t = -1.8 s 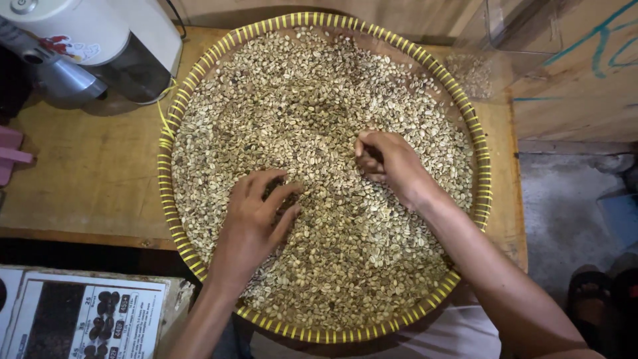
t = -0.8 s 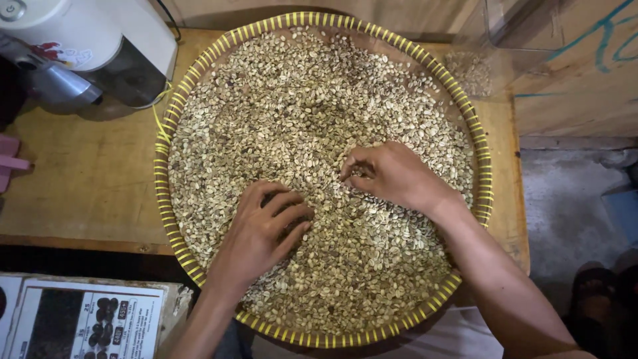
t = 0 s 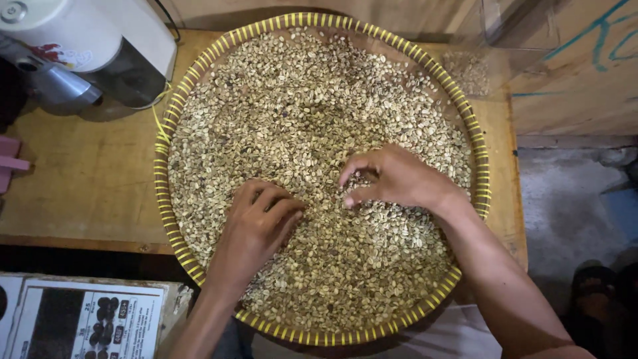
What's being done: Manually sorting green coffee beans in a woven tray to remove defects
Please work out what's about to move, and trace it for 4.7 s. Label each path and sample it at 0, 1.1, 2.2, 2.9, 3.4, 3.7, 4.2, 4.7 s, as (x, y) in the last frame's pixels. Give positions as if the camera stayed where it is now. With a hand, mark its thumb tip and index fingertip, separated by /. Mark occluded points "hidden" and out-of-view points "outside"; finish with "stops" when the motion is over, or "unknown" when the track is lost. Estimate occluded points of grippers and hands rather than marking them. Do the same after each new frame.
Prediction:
left hand: (300, 218)/(299, 212) (294, 214)/(297, 197) (313, 233)/(310, 222) (304, 219)/(291, 184) (293, 210)/(279, 171) (293, 210)/(297, 180) (293, 208)/(288, 184) (291, 209)/(284, 182)
right hand: (345, 200)/(337, 182) (334, 213)/(318, 206) (347, 181)/(327, 175) (312, 132)/(299, 125) (333, 169)/(324, 186) (323, 158)/(311, 151) (307, 159)/(298, 153) (294, 163)/(289, 160)

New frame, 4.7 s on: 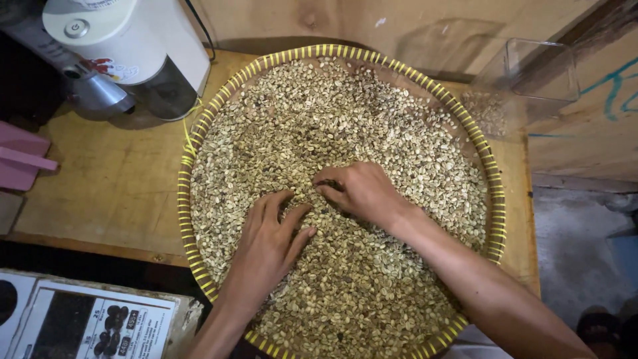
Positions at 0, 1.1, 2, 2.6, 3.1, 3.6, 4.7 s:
small bunch of green coffee beans: hidden (360, 179) hidden hidden hidden (362, 192) hidden
right hand: (319, 187)/(313, 184) (345, 159)/(346, 171) (346, 186)/(332, 185) (338, 202)/(327, 198) (328, 216)/(322, 212) (344, 183)/(336, 190) (341, 194)/(324, 195)

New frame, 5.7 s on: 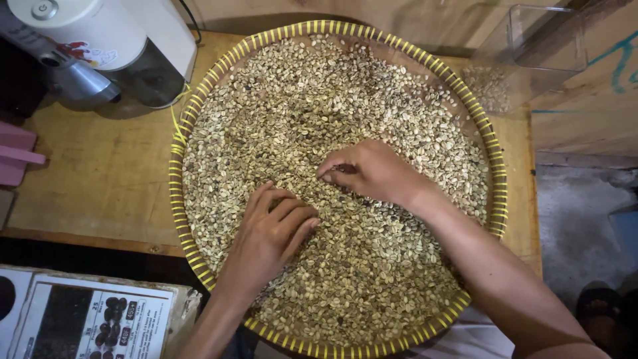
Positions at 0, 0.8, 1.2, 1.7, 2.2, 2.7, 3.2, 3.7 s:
left hand: (318, 224)/(315, 217) (319, 223)/(316, 218) (318, 224)/(314, 217) (318, 224)/(314, 217) (319, 227)/(315, 218) (309, 221)/(302, 194) (322, 231)/(325, 215) (322, 232)/(321, 209)
right hand: (326, 180)/(318, 178) (324, 185)/(319, 182) (337, 151)/(321, 161) (353, 128)/(336, 134) (362, 127)/(374, 144) (317, 201)/(350, 200) (359, 127)/(344, 141) (322, 191)/(315, 180)

